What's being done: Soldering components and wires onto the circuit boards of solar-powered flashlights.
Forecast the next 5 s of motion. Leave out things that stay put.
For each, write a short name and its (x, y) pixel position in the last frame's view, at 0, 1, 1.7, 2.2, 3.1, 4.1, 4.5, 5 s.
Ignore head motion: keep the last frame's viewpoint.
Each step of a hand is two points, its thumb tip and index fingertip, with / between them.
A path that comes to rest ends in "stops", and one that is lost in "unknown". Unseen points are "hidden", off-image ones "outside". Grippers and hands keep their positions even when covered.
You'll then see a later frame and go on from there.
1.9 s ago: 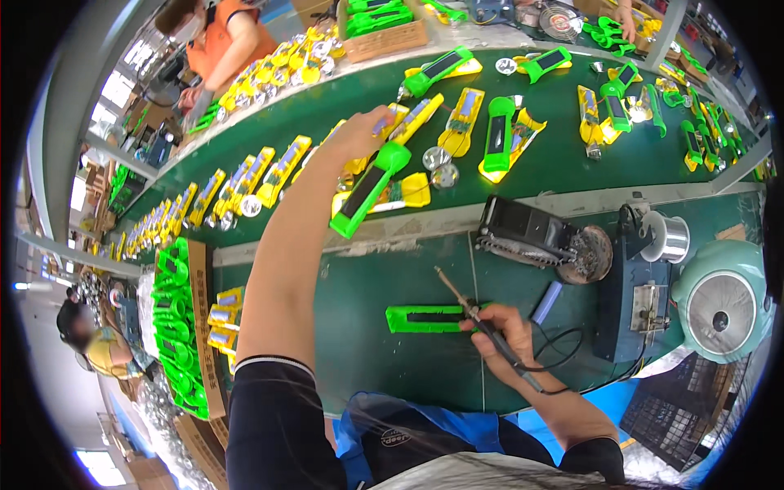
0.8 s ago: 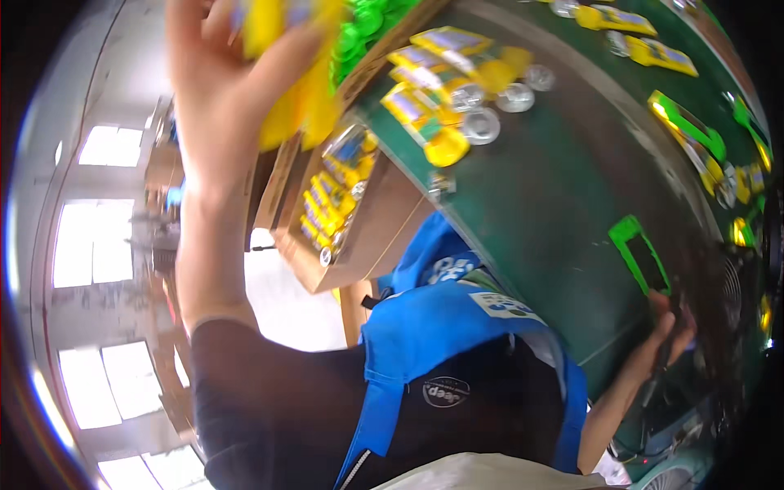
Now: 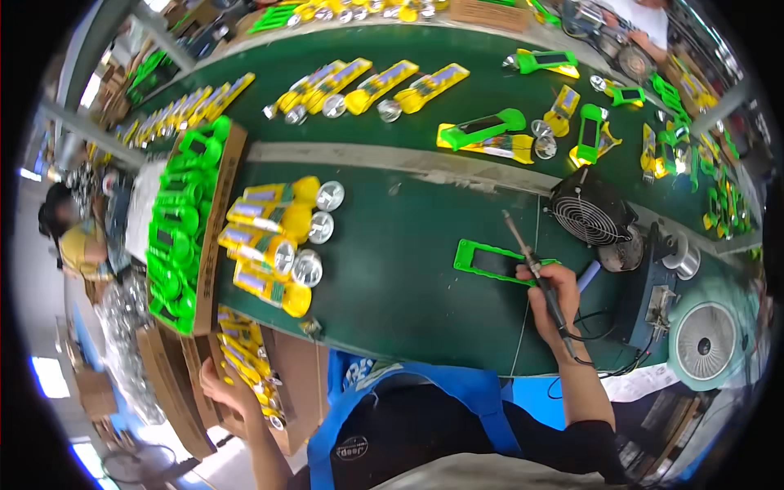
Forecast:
soldering iron: (539, 276) (514, 249) (565, 325) (538, 320) (547, 308) (532, 284) (539, 274) (528, 276)
green solar panel cover: (496, 262) (466, 226) (479, 225) (479, 225) (479, 225) (484, 257) stops
yellow flashlight body with circuit board: (431, 88) (422, 272) (482, 282) (476, 276) (473, 277) (428, 301) stops
left hand: (231, 358)/(217, 356) (394, 268)/(396, 217) (459, 303)/(468, 296) (454, 283)/(460, 279) (456, 281)/(461, 277) (431, 255)/(436, 249) (449, 246)/(451, 243) (447, 246)/(451, 243)
right hand: (528, 287)/(542, 269) (493, 238)/(507, 222) (576, 332)/(573, 322) (535, 317)/(539, 311) (549, 315)/(556, 302) (521, 284)/(534, 267) (535, 264)/(535, 263) (525, 272)/(525, 268)

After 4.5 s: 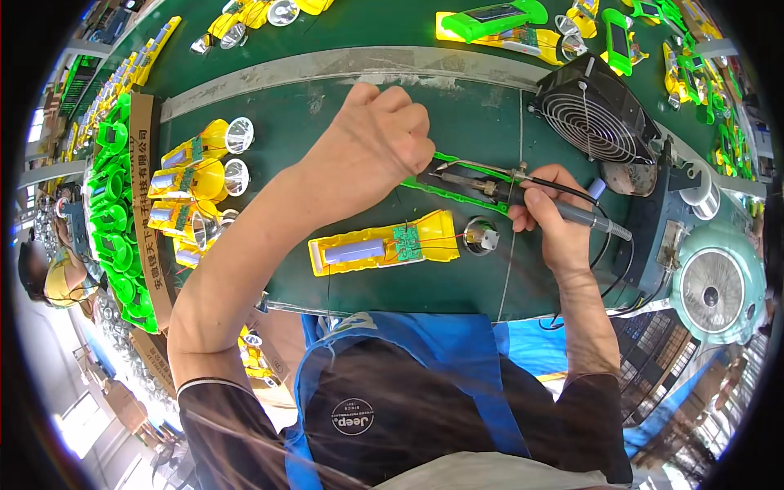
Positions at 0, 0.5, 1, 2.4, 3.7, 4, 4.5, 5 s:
soldering iron: (533, 198) (518, 200) (544, 202) (559, 217) (541, 222) (542, 227) (580, 240) (568, 230)
green solar panel cover: (459, 184) (459, 184) (459, 184) (454, 199) (469, 203) (470, 203) (466, 202) (439, 192)
left hand: (407, 167)/(408, 163) (405, 166)/(409, 162) (405, 165)/(407, 164) (439, 213)/(446, 207) (452, 201)/(448, 205) (450, 201)/(448, 205) (449, 200)/(446, 204) (358, 263)/(330, 260)
right hand: (528, 186)/(527, 183) (513, 196)/(514, 188) (550, 200)/(545, 190) (564, 207)/(558, 201) (532, 232)/(539, 205) (532, 237)/(538, 208) (593, 258)/(586, 230) (592, 242)/(578, 219)

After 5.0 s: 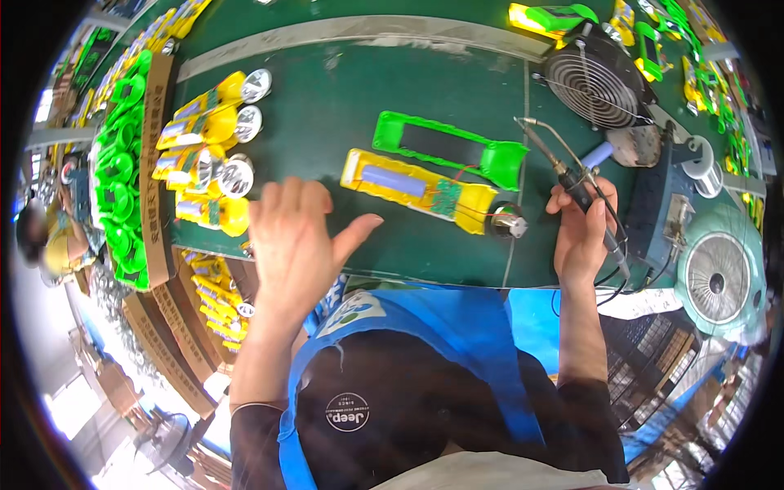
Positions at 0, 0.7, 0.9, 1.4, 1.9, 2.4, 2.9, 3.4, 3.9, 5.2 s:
soldering iron: (576, 190) (562, 199) (548, 201) (538, 206) (540, 210) (580, 212) (587, 208) (577, 220) (568, 209) (610, 191)
green solar panel cover: (447, 148) (447, 148) (447, 148) (447, 148) (447, 148) (457, 147) (417, 164) outside outside outside
yellow flashlight body with circuit board: (420, 191) (437, 199) (445, 200) (447, 199) (444, 204) (447, 196) (430, 194) outside outside outside
yellow flashlight body with circuit board: hidden hidden hidden hidden hidden hidden outside outside outside (214, 75)
left hand: (361, 214)/(333, 207) (412, 205)/(421, 198) (420, 205)/(425, 202) (421, 202)/(427, 199) (424, 199)/(425, 200) (430, 175)/(437, 162) (377, 203)/(378, 166) outside outside (131, 144)/(133, 87)
right hand: (600, 200)/(585, 181) (581, 203)/(570, 187) (563, 191)/(555, 182) (539, 196)/(536, 189) (548, 199)/(542, 191) (605, 213)/(588, 199) (605, 212)/(591, 201) (592, 226)/(579, 215) (590, 227)/(582, 212) (627, 208)/(625, 195)

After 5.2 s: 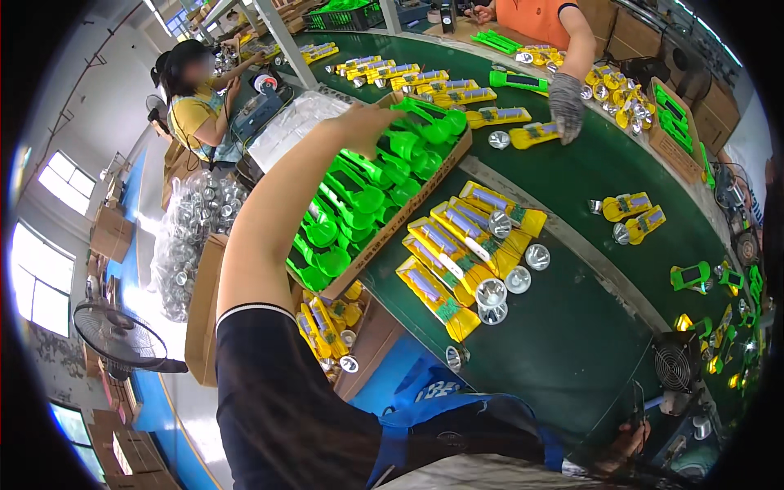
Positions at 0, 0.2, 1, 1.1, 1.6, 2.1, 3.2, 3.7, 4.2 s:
soldering iron: (637, 416) (637, 405) (632, 413) (633, 420) (636, 422) (615, 393) (609, 437) (595, 431) (592, 430)
stack of green solar panel covers: (398, 137) (377, 141) (597, 313) (607, 318) (613, 313) stops
green solar panel cover: hidden hidden (567, 328) (584, 335) (586, 343) (582, 375) (598, 350) stops
yellow flashlight body with circuit board: (642, 225) (642, 225) (642, 225) (642, 225) (642, 225) (639, 219) (581, 385) stops
left hand: (366, 158)/(405, 120) (364, 156)/(391, 130) (566, 292)/(598, 279) (579, 320)/(613, 290) (572, 361)/(585, 356) (637, 232)/(643, 210) (576, 375)/(590, 367) (565, 384)/(574, 382) (566, 382)/(574, 381)
right hand: (642, 429)/(644, 421) (635, 420)/(647, 415) (639, 426)/(640, 414) (640, 430)/(638, 418) (644, 434)/(638, 421) (605, 403)/(619, 390) (616, 445)/(615, 437) (596, 430)/(600, 427) (590, 431)/(597, 428)

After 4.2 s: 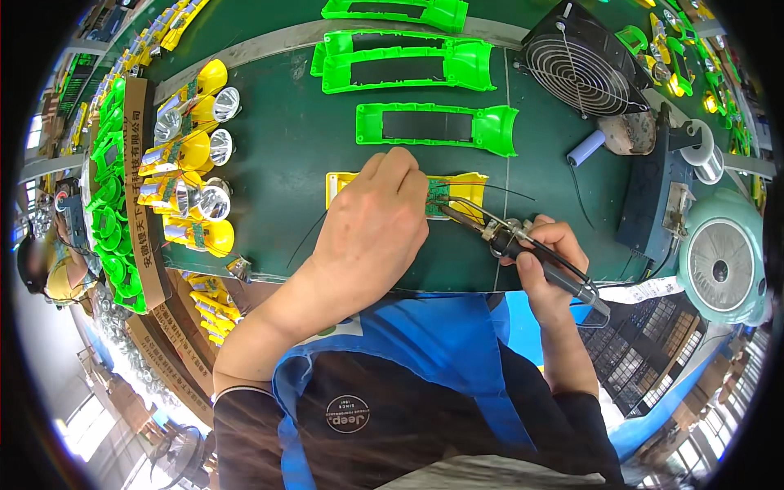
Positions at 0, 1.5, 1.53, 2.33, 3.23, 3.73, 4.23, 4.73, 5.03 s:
soldering iron: (521, 247) (521, 244) (519, 245) (507, 250) (506, 248) (503, 248) (518, 236) (570, 206) (577, 193)
yellow flashlight body with circuit board: (426, 196) (403, 216) (403, 215) (400, 215) (402, 214) (401, 214) (401, 213) (404, 214) (415, 211)
left hand: (408, 203)/(413, 198) (388, 226)/(389, 217) (388, 226)/(390, 218) (386, 223)/(388, 216) (384, 225)/(388, 215) (383, 229)/(389, 219) (384, 225)/(388, 216) (384, 226)/(387, 215) (395, 229)/(405, 205)
right hand: (517, 251)/(529, 240) (526, 251)/(532, 235) (521, 250)/(527, 237) (512, 254)/(518, 241) (500, 253)/(510, 237) (505, 253)/(515, 240) (527, 247)/(528, 227) (575, 239)/(589, 203) (570, 235)/(596, 185)

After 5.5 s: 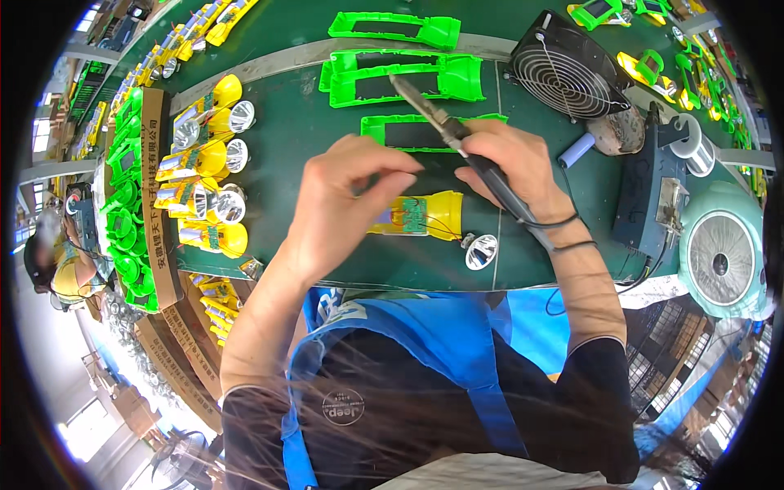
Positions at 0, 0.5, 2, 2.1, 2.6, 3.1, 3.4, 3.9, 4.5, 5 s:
soldering iron: (478, 159) (510, 176) (545, 185) (549, 186) (544, 140) (496, 164) (534, 186) (517, 186) (547, 197) (514, 202)
green solar panel cover: (426, 132) (440, 174) (440, 174) (440, 174) (436, 169) (431, 194) (434, 197) stops
left hand: (405, 183)/(409, 168) (388, 173)/(387, 166) (382, 171)/(384, 168) (382, 171)/(384, 169) (372, 232)/(378, 217) (418, 201)/(419, 196) (415, 201)/(422, 196) (411, 198)/(411, 200) (415, 191)/(410, 198) (419, 194)/(414, 198)
right hand: (460, 174)/(465, 147) (515, 172)/(517, 164) (557, 190)/(552, 177) (561, 189)/(555, 175) (566, 146)/(553, 129) (522, 172)/(507, 154) (547, 168)/(539, 169) (515, 182)/(516, 177) (554, 219)/(557, 183) (526, 228)/(532, 197)

